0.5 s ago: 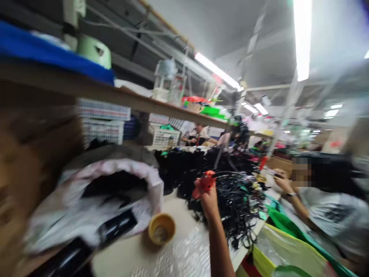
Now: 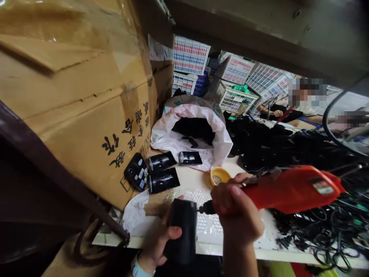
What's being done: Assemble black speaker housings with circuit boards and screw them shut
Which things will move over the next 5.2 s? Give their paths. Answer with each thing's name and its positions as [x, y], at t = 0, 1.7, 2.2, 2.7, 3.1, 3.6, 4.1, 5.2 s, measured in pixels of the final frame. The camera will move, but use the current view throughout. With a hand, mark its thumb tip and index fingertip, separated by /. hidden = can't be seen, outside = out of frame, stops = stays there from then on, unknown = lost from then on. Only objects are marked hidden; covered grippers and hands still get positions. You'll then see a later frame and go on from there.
red electric screwdriver: [277, 192] [264, 241] [226, 253] [259, 221] [271, 211] [234, 202] [310, 238] [254, 216]
black speaker housing with cord: [182, 231] [181, 225] [180, 225] [179, 226] [178, 226] [174, 230] [172, 225] [173, 220]
left hand: [179, 228]/[179, 199] [180, 218]/[186, 215] unknown
right hand: [232, 187]/[236, 184] [232, 229]/[234, 220] [188, 240]/[194, 237] [223, 217]/[227, 205] [228, 197]/[235, 191] [204, 209]/[211, 206] [242, 215]/[250, 205] [222, 222]/[220, 216]

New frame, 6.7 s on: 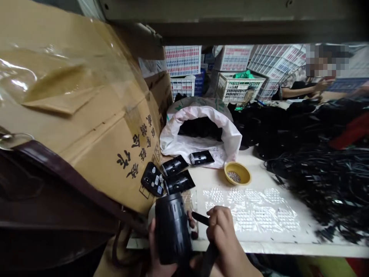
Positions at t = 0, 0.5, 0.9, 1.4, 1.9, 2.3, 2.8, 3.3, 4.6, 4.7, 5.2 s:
black speaker housing with cord: [172, 229] [182, 240] [186, 238] [188, 234] [189, 234] [188, 232] [183, 236] [187, 218] stops
black U-shaped bracket: [206, 239] [210, 258] [212, 251] [210, 238] [210, 232] [209, 231] [210, 233] [206, 214] [201, 212] [201, 213] [201, 215]
left hand: [157, 218]/[180, 210] [165, 231]/[189, 233] [175, 225]/[185, 214] [178, 217]/[177, 206] [178, 215]/[175, 206] [178, 214]/[176, 205] [186, 268]/[182, 223] [185, 218]/[173, 202] [191, 217]/[193, 211] [192, 218]/[193, 211] [193, 224]/[193, 214]
right hand: [201, 245]/[209, 246] [194, 273]/[216, 267] [210, 261]/[208, 261] [201, 235]/[211, 245] [202, 230]/[214, 240] [200, 228]/[212, 240] [200, 271]/outside [201, 213]/[201, 216] [234, 172]/[238, 172] [230, 174]/[230, 173] [215, 198]/[210, 200]

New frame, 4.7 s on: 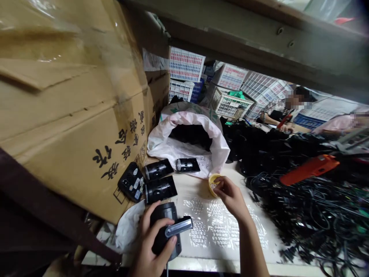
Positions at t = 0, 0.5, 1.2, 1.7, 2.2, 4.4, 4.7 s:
left hand: [169, 232]/[171, 223] [169, 239]/[172, 227] [170, 237]/[170, 222] [155, 245]/[152, 251] [139, 255]/[137, 270] unknown
right hand: [215, 187]/[215, 186] [198, 212]/[191, 213] [173, 233]/[171, 238] [172, 231]/[169, 237] [171, 231]/[170, 237] [269, 169]/[292, 173] [294, 168]/[304, 173]

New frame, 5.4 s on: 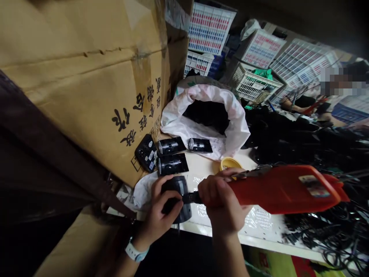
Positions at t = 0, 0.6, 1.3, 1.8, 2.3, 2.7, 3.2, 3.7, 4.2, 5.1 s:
red electric screwdriver: [271, 191] [269, 189] [284, 189] [297, 189] outside stops
black U-shaped bracket: [190, 198] [190, 198] [177, 202] [186, 203] [161, 190] [174, 202] [173, 199] [173, 200] [173, 203] [172, 203]
left hand: [176, 200]/[180, 198] [179, 200]/[181, 199] [182, 204]/[181, 192] [179, 203]/[181, 199] [156, 194]/[158, 183] [178, 203]/[185, 197] [179, 197]/[181, 193] [178, 198]/[182, 195] [177, 202]/[182, 197] [178, 201]/[182, 199]
right hand: [220, 177]/[228, 177] [210, 177]/[219, 178] unknown

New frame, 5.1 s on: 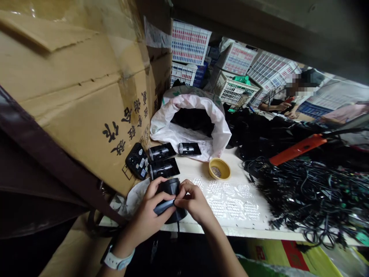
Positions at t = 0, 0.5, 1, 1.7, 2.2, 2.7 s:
red electric screwdriver: [297, 150] [297, 150] [297, 150] [245, 178] [228, 175] [217, 186]
right hand: [175, 204]/[180, 202] [174, 205]/[187, 188] [281, 151]/[311, 163] [199, 175]/[207, 182] [190, 174]/[195, 191] [174, 188]/[182, 184]

